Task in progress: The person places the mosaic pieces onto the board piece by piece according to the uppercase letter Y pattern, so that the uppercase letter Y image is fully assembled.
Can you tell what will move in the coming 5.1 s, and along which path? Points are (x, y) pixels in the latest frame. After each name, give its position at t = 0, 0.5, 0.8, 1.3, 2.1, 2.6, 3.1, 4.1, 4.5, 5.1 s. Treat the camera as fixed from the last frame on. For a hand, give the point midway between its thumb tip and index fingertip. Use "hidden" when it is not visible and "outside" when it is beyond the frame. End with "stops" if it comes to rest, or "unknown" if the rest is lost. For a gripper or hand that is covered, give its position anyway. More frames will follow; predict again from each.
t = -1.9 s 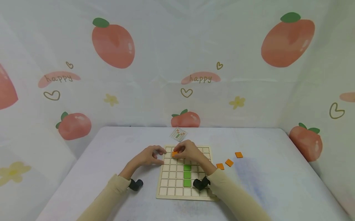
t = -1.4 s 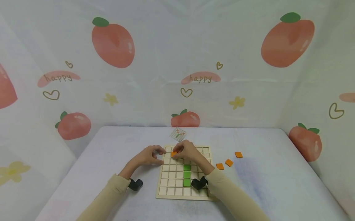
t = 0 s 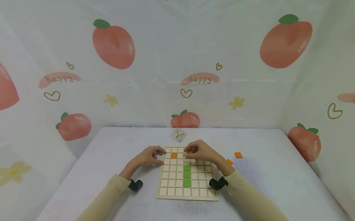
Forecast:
orange square mosaic tile: (239, 155) (239, 155) (239, 155) (239, 155) (238, 155) (238, 156) (238, 156) (219, 159) (210, 160) (197, 161)
right hand: (183, 156) (205, 159) (219, 158) (236, 155) (237, 157) (237, 157) (236, 157) (218, 161) (208, 162) (194, 163)

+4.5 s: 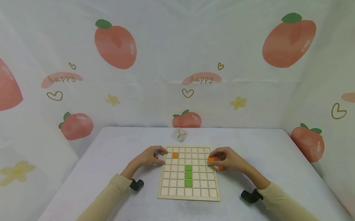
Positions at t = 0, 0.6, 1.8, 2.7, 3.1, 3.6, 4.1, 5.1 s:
orange square mosaic tile: (211, 160) (198, 161) (183, 160) stops
right hand: (209, 162) (196, 163) (179, 162) (178, 163) (178, 163) (182, 161) (203, 159) (229, 163)

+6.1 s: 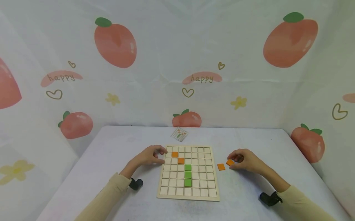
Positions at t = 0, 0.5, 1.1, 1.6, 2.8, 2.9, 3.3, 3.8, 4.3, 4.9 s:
orange square mosaic tile: (230, 162) (229, 160) (223, 158) (212, 159) (199, 159) (197, 160) (194, 160) stops
right hand: (228, 165) (226, 163) (220, 161) (212, 161) (198, 161) (197, 162) (193, 162) stops

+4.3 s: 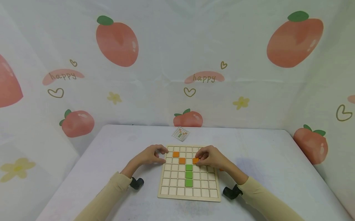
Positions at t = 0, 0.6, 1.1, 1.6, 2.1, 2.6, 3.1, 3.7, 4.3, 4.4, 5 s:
orange square mosaic tile: (223, 168) (223, 168) (223, 168) (223, 168) (223, 168) (223, 168) (223, 167) (222, 164) (216, 159) (215, 158) (208, 157)
right hand: (195, 162) (195, 163) (201, 161) (213, 161) (220, 165) (220, 168) (220, 169) (219, 167) (214, 162) (213, 161) (205, 160)

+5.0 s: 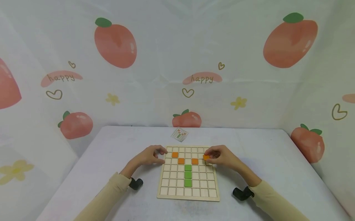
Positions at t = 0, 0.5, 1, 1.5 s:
orange square mosaic tile: (206, 157) (200, 156) stops
right hand: (204, 160) (198, 158) stops

